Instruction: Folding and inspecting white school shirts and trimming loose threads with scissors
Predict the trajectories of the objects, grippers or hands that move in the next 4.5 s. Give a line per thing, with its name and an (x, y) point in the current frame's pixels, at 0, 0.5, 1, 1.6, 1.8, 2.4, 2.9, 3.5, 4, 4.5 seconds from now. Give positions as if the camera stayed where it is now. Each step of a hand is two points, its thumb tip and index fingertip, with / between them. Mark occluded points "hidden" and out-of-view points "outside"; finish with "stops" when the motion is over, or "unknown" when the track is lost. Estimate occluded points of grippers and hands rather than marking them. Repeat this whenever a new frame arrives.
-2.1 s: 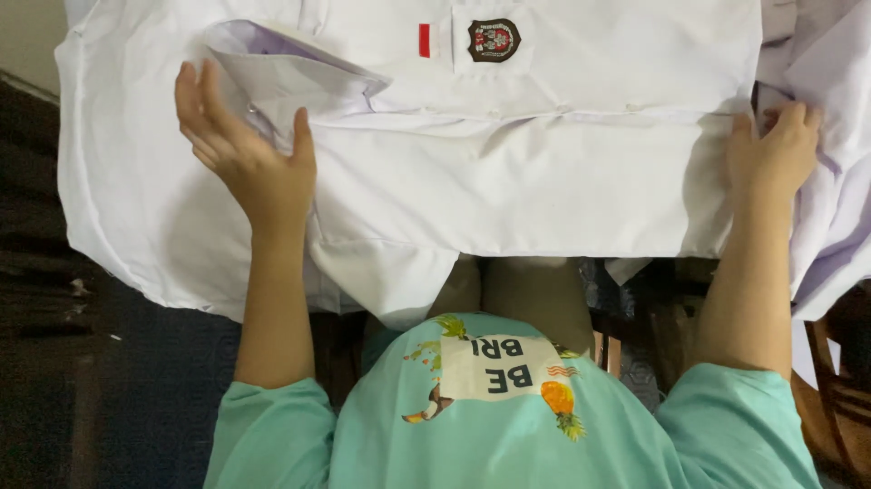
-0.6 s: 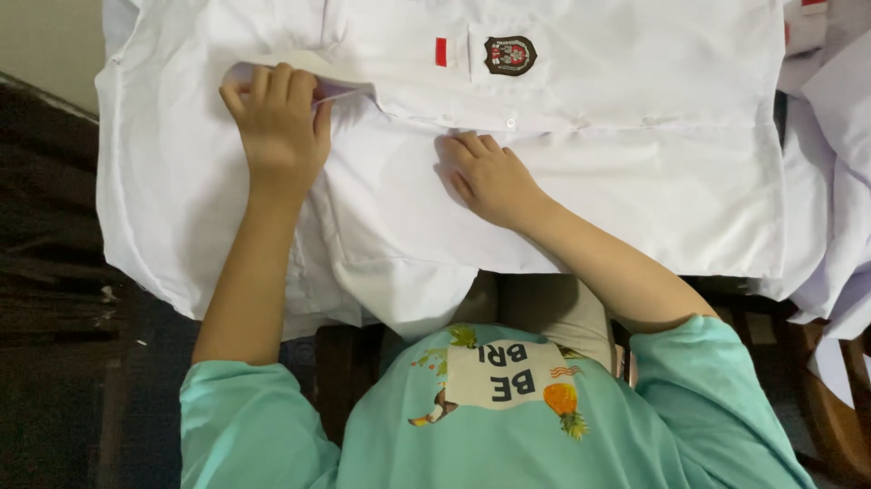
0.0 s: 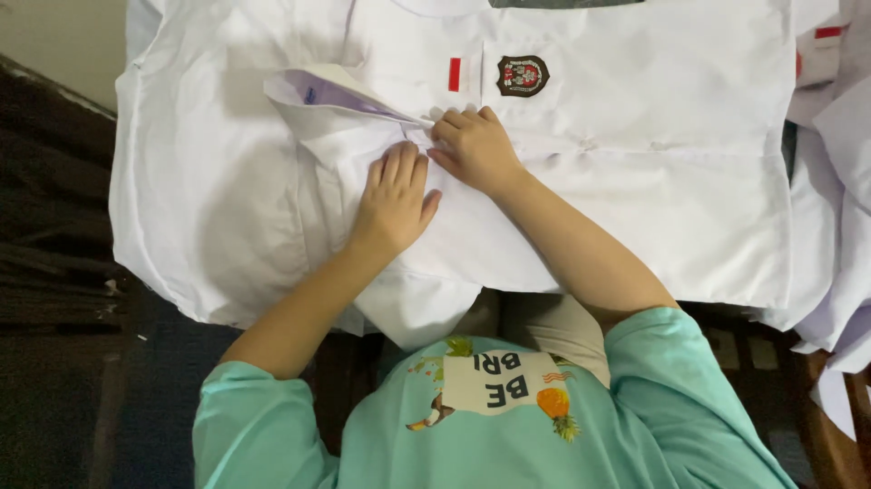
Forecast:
left hand: (437, 195)/(424, 158) (440, 192)/(424, 148) (423, 145)/(420, 148) (401, 133)/(376, 120) (382, 110)/(370, 129) (369, 106)/(373, 125) (435, 77)/(376, 123) (398, 104)/(370, 93) (402, 116)/(373, 101) (410, 123)/(383, 116)
right hand: (433, 153)/(438, 141) (439, 125)/(446, 127) (433, 152)/(442, 133) (434, 144)/(438, 134) (435, 142)/(429, 128) (439, 135)/(435, 128) (439, 131)/(433, 128) (438, 133)/(428, 124) (453, 150)/(449, 144) (502, 152)/(504, 130)

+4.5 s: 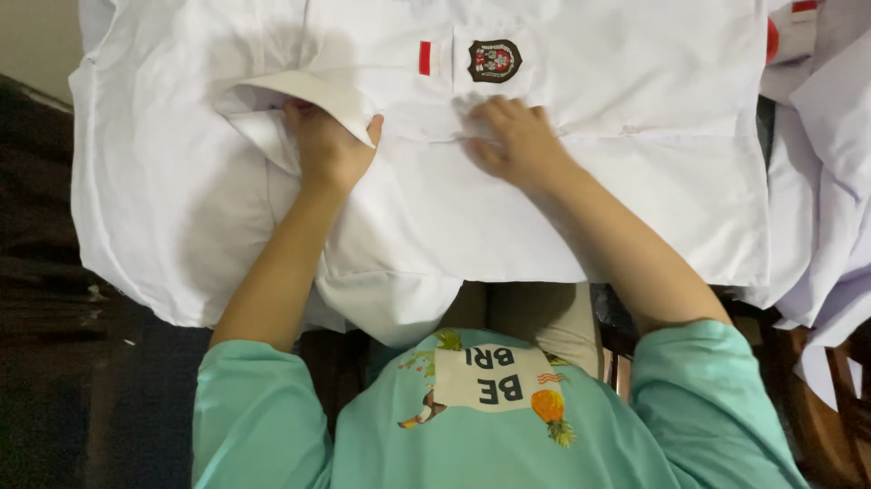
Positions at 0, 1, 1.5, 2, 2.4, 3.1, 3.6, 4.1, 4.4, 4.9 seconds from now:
left hand: (382, 116)/(353, 109) (376, 117)/(354, 112) (473, 220)/(412, 207) (544, 152)/(555, 132) (550, 155)/(561, 139) (554, 138)/(555, 135) (553, 134)/(551, 145) (559, 134)/(553, 137) (558, 136)/(552, 138) (530, 158)/(550, 147)
right hand: (476, 142)/(477, 119) (761, 103)/(770, 100) (666, 114)/(692, 86) (707, 50)/(715, 31) (740, 52)/(735, 41) (729, 28)/(764, 1) (691, 39)/(694, 40) (658, 45)/(662, 42) (657, 44)/(665, 40) (684, 18)/outside

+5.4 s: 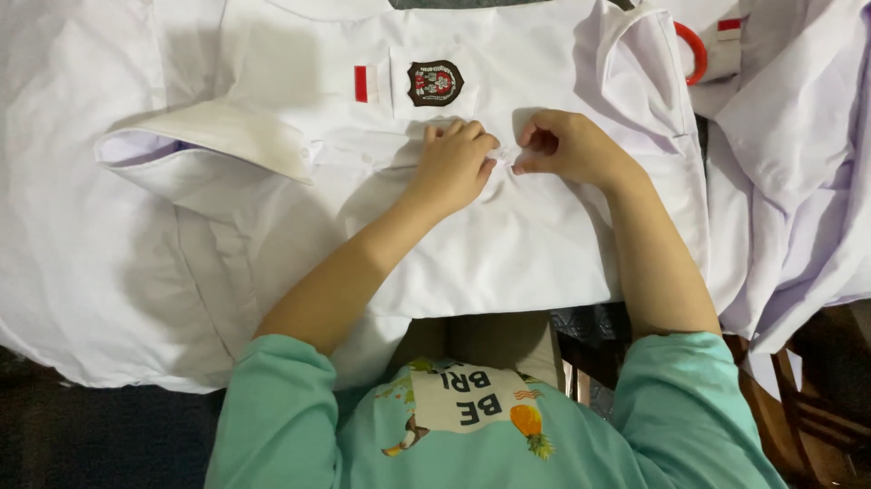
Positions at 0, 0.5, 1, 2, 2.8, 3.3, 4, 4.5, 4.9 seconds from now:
left hand: (492, 168)/(495, 152) (499, 165)/(498, 151) (501, 157)/(500, 152) (502, 153)/(500, 155) (499, 164)/(499, 148) (490, 167)/(495, 152) (494, 159)/(491, 157) (504, 158)/(507, 151) (504, 152)/(504, 148)
right hand: (524, 171)/(525, 149) (509, 162)/(515, 156) (511, 160)/(517, 152) (510, 156)/(517, 153) (515, 162)/(514, 151) (518, 170)/(519, 149) (516, 167)/(519, 159) (512, 168)/(521, 154) (527, 160)/(530, 153)

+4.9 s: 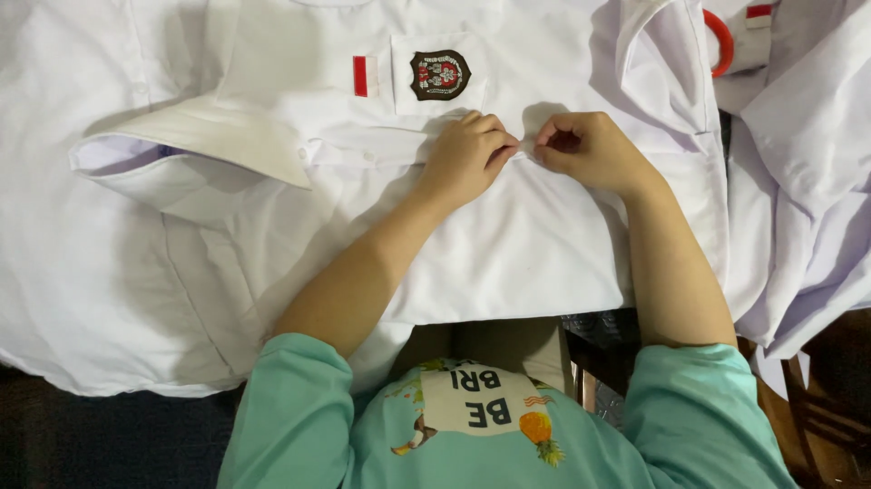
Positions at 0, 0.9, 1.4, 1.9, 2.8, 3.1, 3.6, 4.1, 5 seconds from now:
red-handled scissors: (713, 27) (713, 27) (713, 27) (713, 27) (749, 44) (777, 46) (765, 57) (624, 140) (646, 188)
right hand: (537, 162)/(541, 154) (534, 156)/(533, 153) (530, 163)/(533, 154) (656, 61)/(653, 59) (741, 29)/(757, 28) (813, 25)/(857, 15) (769, 37)/(764, 37) (607, 171)/(654, 172) (630, 204)/(645, 226)

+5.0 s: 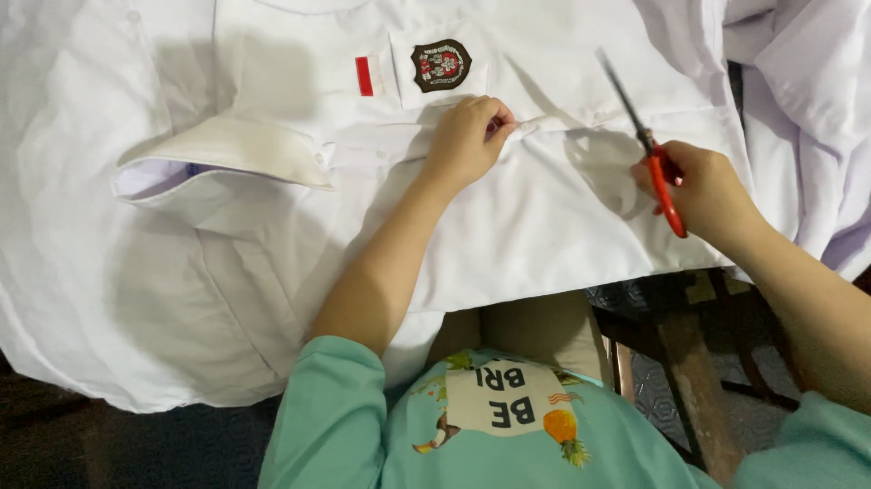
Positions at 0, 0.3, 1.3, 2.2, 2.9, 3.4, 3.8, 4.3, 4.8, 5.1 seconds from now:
white school shirt with badge: (446, 143) (447, 141) (446, 138) (445, 139) (446, 147) (446, 147) (446, 147) (446, 147) (429, 172) (433, 171)
red-handled scissors: (651, 148) (638, 182) (566, 201) (565, 201) outside outside stops
left hand: (511, 126)/(509, 131) (512, 124)/(510, 129) (512, 128)/(509, 125) (512, 129)/(509, 126) (495, 107)/(492, 109) (501, 107)/(497, 108) (461, 62)/(471, 62) (494, 89)/(507, 82) (163, 226)/(160, 205) (128, 187)/(126, 184)
right hand: (636, 167)/(655, 187) (659, 170)/(615, 231) (590, 165)/(568, 245) (580, 169)/(578, 248) outside/(771, 29) (679, 4)/outside (472, 62)/(458, 51) outside (323, 250)/(300, 239) (278, 183)/(237, 142)

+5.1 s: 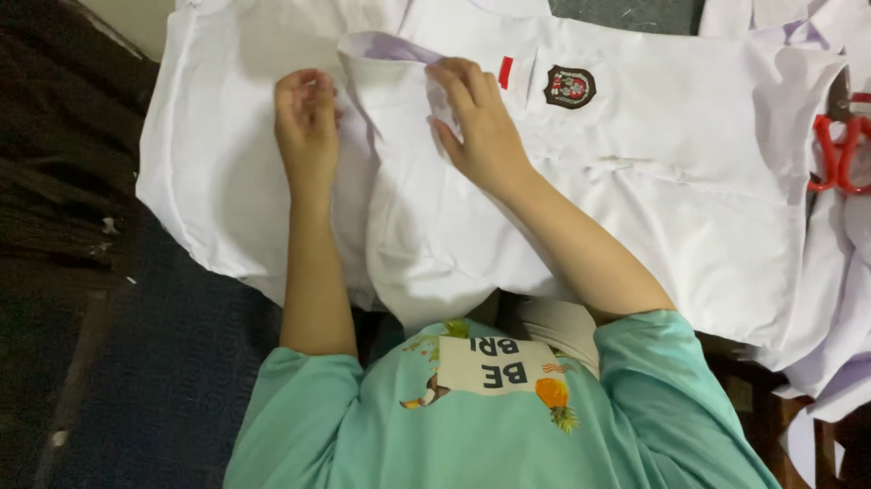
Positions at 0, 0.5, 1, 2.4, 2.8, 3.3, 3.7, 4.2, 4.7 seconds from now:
left hand: (325, 77)/(318, 76) (399, 102)/(389, 109) (402, 122)/(415, 93) (471, 182)/(491, 170) (439, 156)/(458, 153) (431, 152)/(435, 147) (437, 150)/(430, 137) (432, 131)/(427, 123) (423, 165)/(427, 136)
right hand: (434, 119)/(429, 73) (443, 151)/(451, 165) (443, 202)/(451, 193) (526, 181)/(508, 164) (516, 172)/(500, 166) (499, 181)/(493, 166) (501, 168)/(502, 142) (487, 166)/(490, 155) (496, 150)/(498, 149)

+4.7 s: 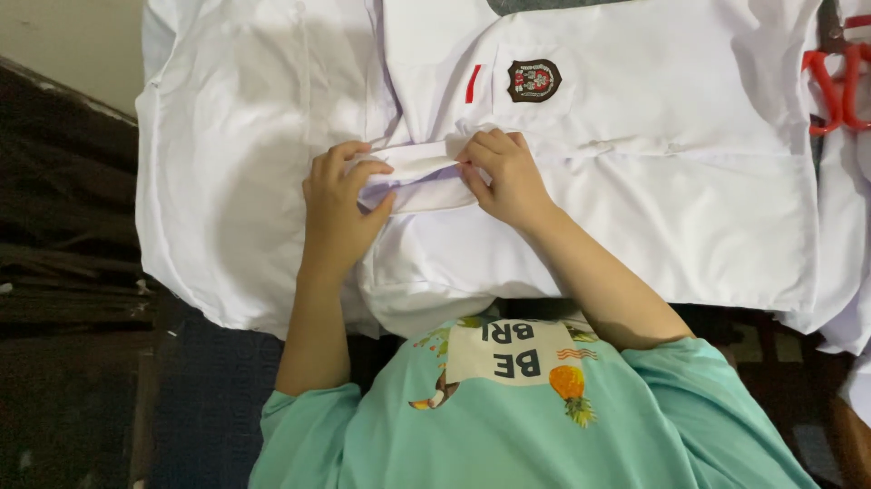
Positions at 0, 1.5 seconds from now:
left hand: (390, 198)/(386, 172) (383, 157)/(383, 143)
right hand: (461, 167)/(463, 166) (434, 170)/(438, 172)

